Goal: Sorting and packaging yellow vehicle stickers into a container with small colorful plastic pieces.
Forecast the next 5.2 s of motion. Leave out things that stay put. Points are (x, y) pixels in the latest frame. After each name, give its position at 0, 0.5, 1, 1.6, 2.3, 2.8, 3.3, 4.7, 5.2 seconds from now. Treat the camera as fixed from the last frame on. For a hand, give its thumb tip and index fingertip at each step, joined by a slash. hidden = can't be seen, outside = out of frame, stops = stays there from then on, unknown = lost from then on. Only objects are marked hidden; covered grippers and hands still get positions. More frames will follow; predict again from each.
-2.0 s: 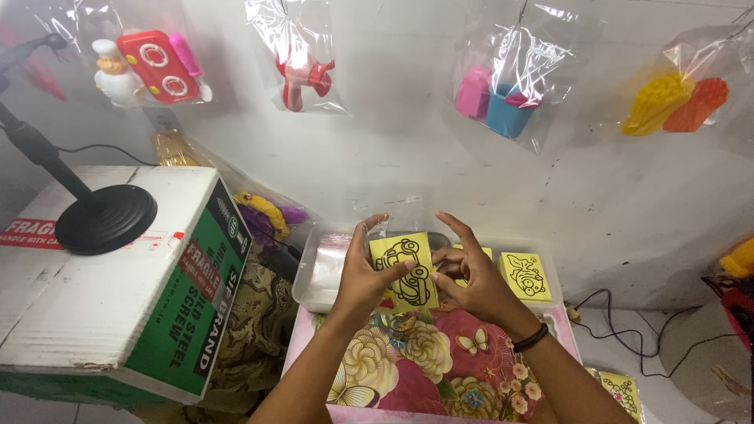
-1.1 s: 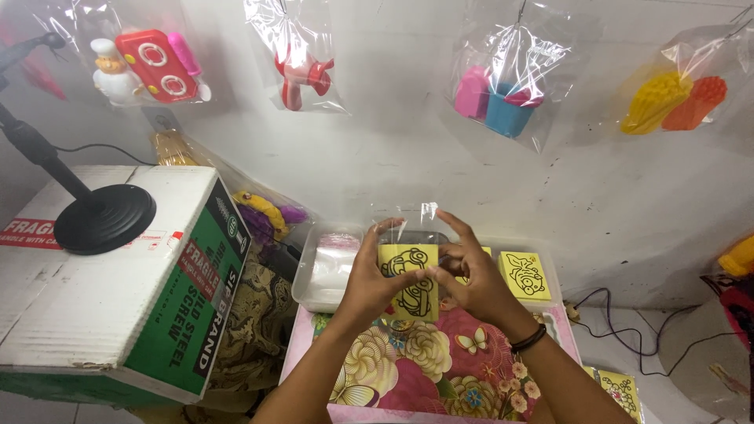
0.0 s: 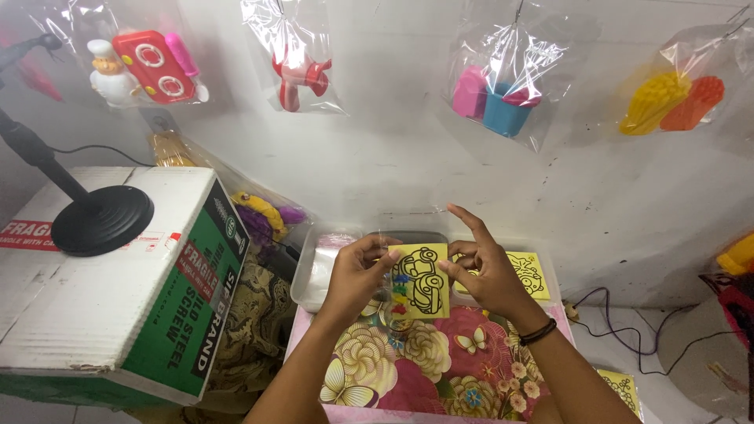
yellow car sticker packet with colorful pieces: (418, 281) (420, 277) (419, 270) (420, 276) (424, 287) (425, 289) (430, 260) (406, 260) (424, 272)
left hand: (398, 252)/(401, 243) (388, 251)/(383, 245) (386, 253)/(388, 246) (389, 256)/(388, 261) (395, 265)/(391, 276) (394, 255)/(396, 266) (412, 286)/(400, 226) (416, 265)/(382, 228) (419, 255)/(391, 242)
right hand: (446, 265)/(452, 204) (450, 264)/(438, 234) (448, 262)/(437, 242) (447, 260)/(440, 254) (453, 257)/(442, 257) (447, 261)/(442, 250) (459, 243)/(457, 231) (421, 285)/(425, 221) (446, 249)/(451, 264)

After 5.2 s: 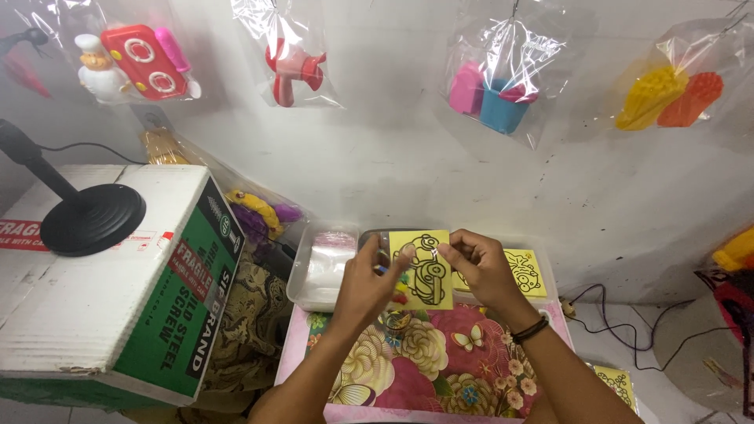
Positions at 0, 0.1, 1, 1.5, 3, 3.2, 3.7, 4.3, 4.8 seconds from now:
yellow car sticker packet with colorful pieces: (421, 270) (421, 270) (412, 249) (405, 255) (421, 267) (422, 272) (419, 263) (413, 265) (420, 268)
left hand: (416, 253)/(388, 240) (399, 241)/(391, 258) (389, 253)/(386, 261) (387, 241)/(389, 247) (409, 256)/(406, 270) (413, 255)/(395, 276) (399, 267)/(403, 268) (402, 248)/(398, 260) (398, 255)/(389, 271)
right hand: (443, 246)/(448, 261) (446, 246)/(452, 263) (375, 303)/(373, 288) (322, 405)/(310, 377) (355, 323)/(365, 302) (321, 376)/(351, 338) (360, 305)/(369, 281) (436, 251)/(454, 211) (442, 254)/(444, 218)

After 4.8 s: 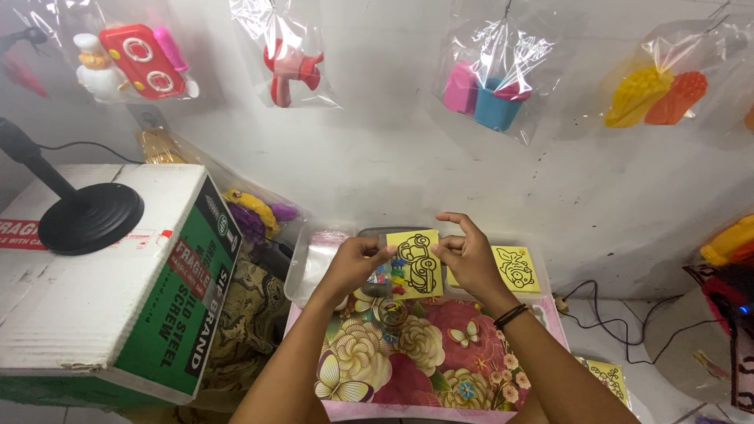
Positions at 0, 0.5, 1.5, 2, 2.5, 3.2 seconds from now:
yellow car sticker packet with colorful pieces: (415, 264) (423, 267) (616, 347) outside outside outside
left hand: (393, 251)/(385, 267) (390, 261)/(383, 279) (368, 299)/(367, 295) (364, 301)/(364, 300) (343, 296)/(343, 298) (337, 294)/(337, 300)
right hand: (437, 250)/(439, 215) (439, 249)/(438, 229) (641, 342)/(637, 334) outside outside outside

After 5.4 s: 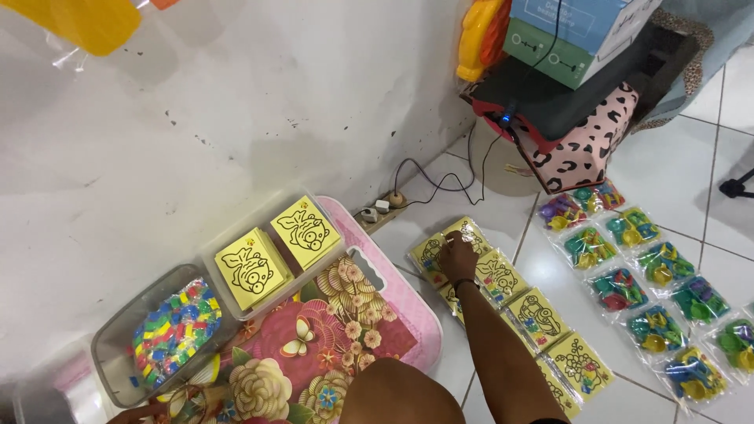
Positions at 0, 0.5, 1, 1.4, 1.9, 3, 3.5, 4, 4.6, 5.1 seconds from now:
yellow car sticker packet with colorful pieces: (436, 258) (430, 256) (436, 259) (426, 305) hidden hidden hidden hidden hidden hidden
clear plastic bag: (80, 389) (80, 389) (80, 389) (80, 389) (80, 389) (101, 404) (114, 396) outside outside outside
right hand: (444, 247)/(448, 240) (425, 265)/(425, 251) (429, 270)/(431, 254) (428, 251)/(416, 240) outside outside outside outside outside outside

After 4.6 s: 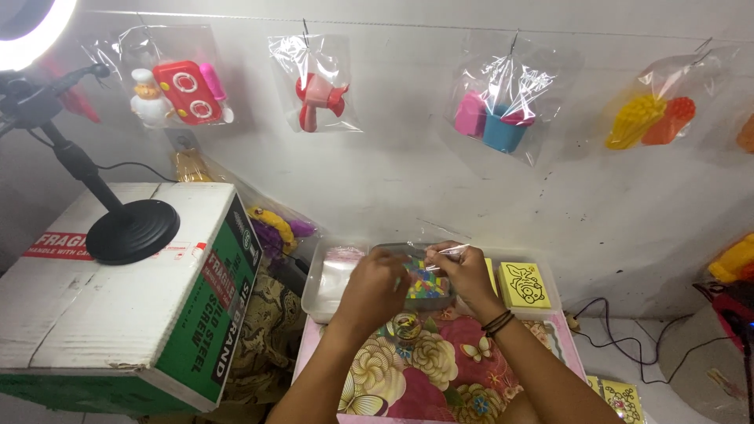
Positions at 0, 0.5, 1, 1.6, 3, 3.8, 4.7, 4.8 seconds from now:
clear plastic bag: (424, 252) (413, 269) (409, 278) (406, 272) (404, 274) (403, 269) stops
yellow fish sticker card: (473, 280) (473, 280) (473, 280) (473, 280) (473, 280) (475, 284) (489, 256) (491, 250)
left hand: (411, 280)/(406, 285) (404, 282)/(400, 278) (382, 293)/(382, 287) (379, 288)/(376, 284) (378, 286)/(371, 290) (373, 281)/(372, 284) stops
right hand: (429, 255)/(428, 251) (428, 250)/(426, 246) (433, 263)/(432, 262) (437, 257)/(436, 267) (454, 257)/(431, 262) (477, 302)/(491, 299) (503, 265)/(518, 236) (504, 265)/(529, 223)

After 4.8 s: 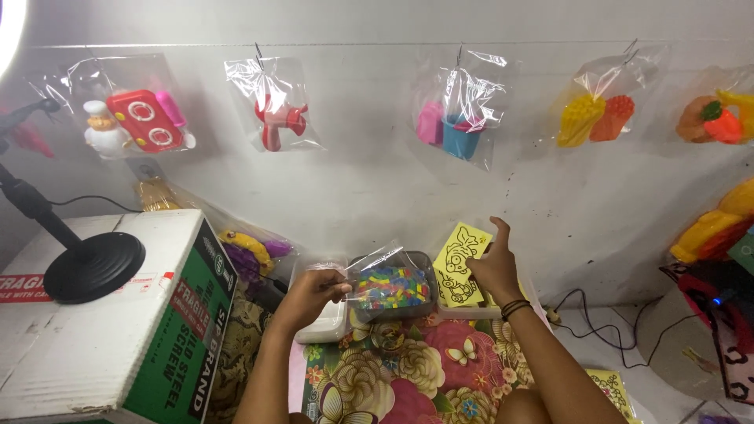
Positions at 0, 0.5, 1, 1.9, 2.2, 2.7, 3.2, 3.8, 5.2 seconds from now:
clear plastic bag: (379, 272) (376, 269) (372, 267) (377, 278) (378, 280) (378, 279) (385, 280) (389, 282) (387, 295)
yellow fish sticker card: (463, 252) (436, 238) (423, 247) (409, 263) (410, 266) (404, 271) (397, 281) (394, 283) (387, 297)
left hand: (347, 290)/(347, 293) (346, 290)/(346, 291) (346, 286)/(345, 286) (355, 296)/(353, 294) (356, 295)/(354, 293) (352, 293)/(351, 290) (361, 290)/(357, 286) (360, 288)/(359, 286) (365, 300)/(362, 297)
right hand: (473, 264)/(494, 222) (456, 244)/(467, 232) (446, 250)/(454, 241) (433, 257)/(429, 243) (416, 269)/(426, 247) (419, 268)/(423, 257) (415, 272)/(413, 266) (412, 272)/(413, 267) (411, 274)/(405, 270)

